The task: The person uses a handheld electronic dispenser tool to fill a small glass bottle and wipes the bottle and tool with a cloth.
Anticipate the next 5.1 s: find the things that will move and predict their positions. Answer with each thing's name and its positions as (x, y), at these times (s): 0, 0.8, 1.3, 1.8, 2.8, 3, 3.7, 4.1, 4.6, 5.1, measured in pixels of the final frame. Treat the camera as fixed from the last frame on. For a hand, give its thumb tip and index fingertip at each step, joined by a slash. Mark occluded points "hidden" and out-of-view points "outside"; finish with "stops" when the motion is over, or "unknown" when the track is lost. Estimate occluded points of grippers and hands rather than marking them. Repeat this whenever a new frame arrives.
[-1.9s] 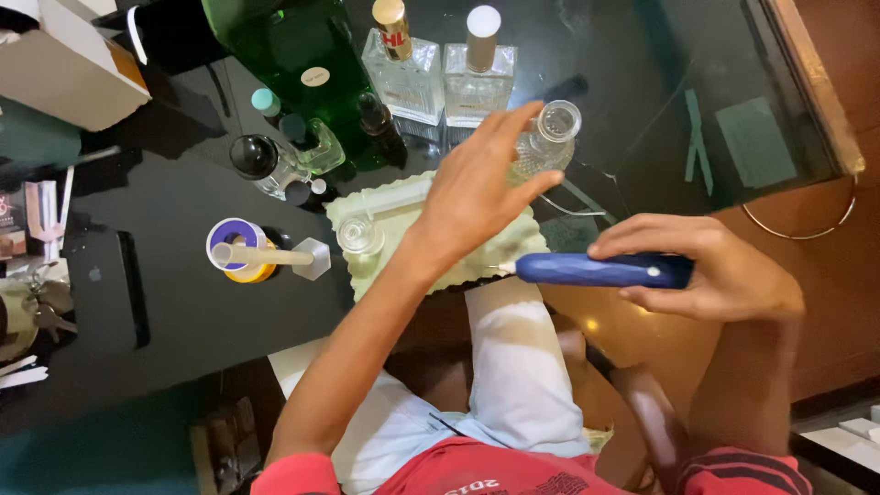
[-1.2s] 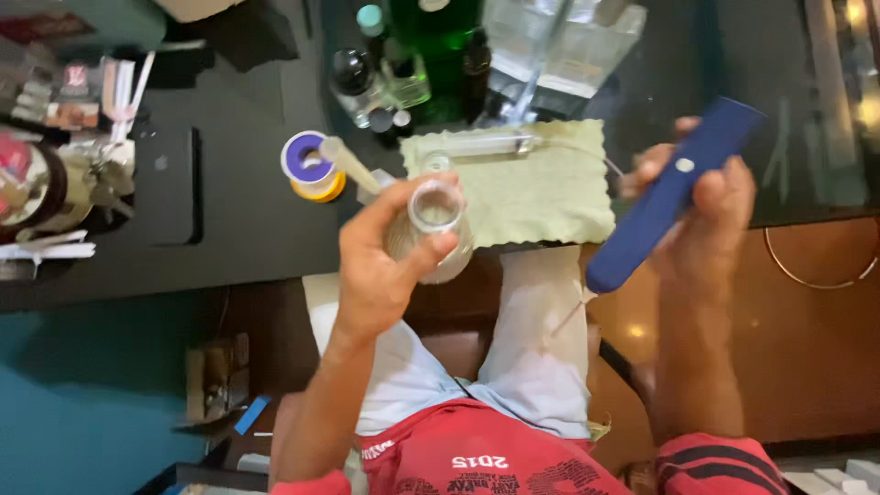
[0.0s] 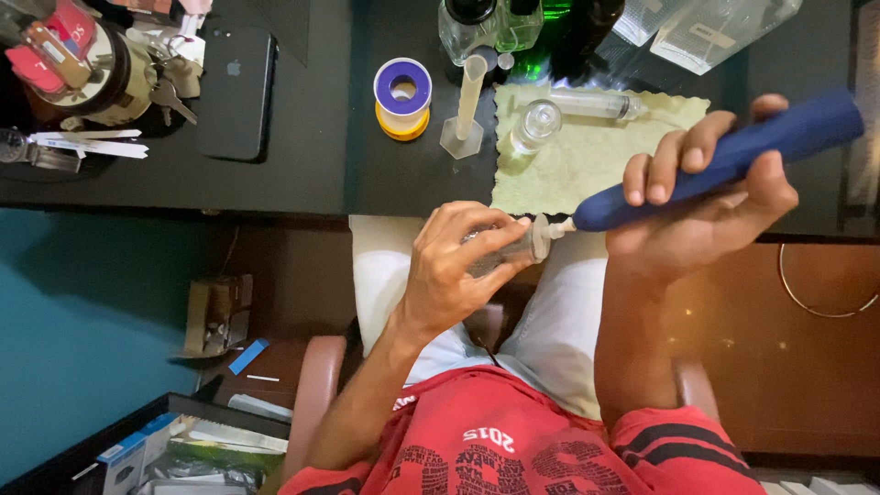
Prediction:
blue handheld electric tool: (716, 162) (748, 204) (747, 193) (755, 201) (765, 202) (761, 201) (763, 201) (750, 200) (749, 201) (756, 201)
small textured clear glass bottle: (495, 247) (513, 239) (521, 239) stops
left hand: (528, 250)/(524, 226) (545, 244)/(550, 218) (553, 245)/(555, 216) (554, 244)/(558, 219) (546, 239)/(555, 221) stops
right hand: (763, 163)/(760, 107) (797, 217)/(783, 173) (792, 207)/(795, 149) (802, 216)/(797, 164) (815, 218)/(808, 168) (807, 216)/(798, 168) (812, 218)/(805, 168) (796, 216)/(786, 172) (795, 217)/(784, 171) (804, 217)/(798, 170)

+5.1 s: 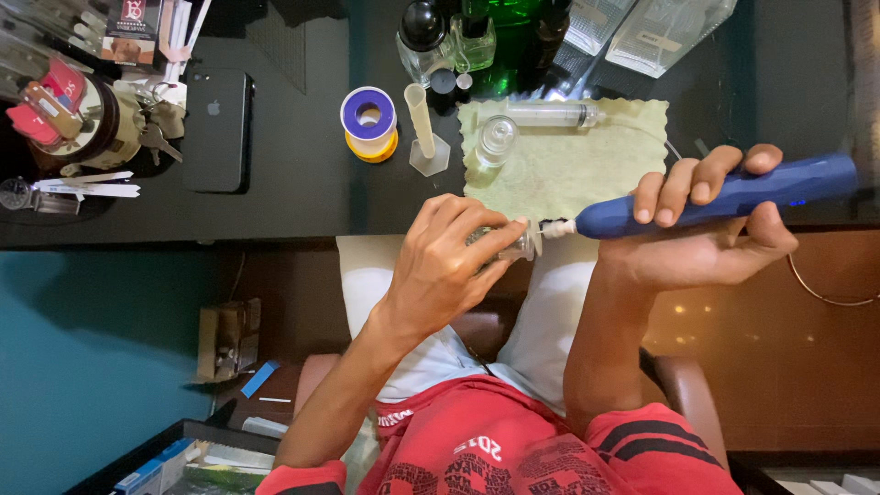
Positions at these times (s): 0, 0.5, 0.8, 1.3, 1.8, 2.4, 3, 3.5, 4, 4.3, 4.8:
right hand: (764, 210)/(753, 164) (765, 210)/(752, 162) (751, 209)/(737, 166) (748, 207)/(733, 164) (750, 209)/(737, 164) (758, 211)/(744, 168) (757, 208)/(743, 166) (751, 212)/(737, 167) (759, 212)/(746, 171) stops

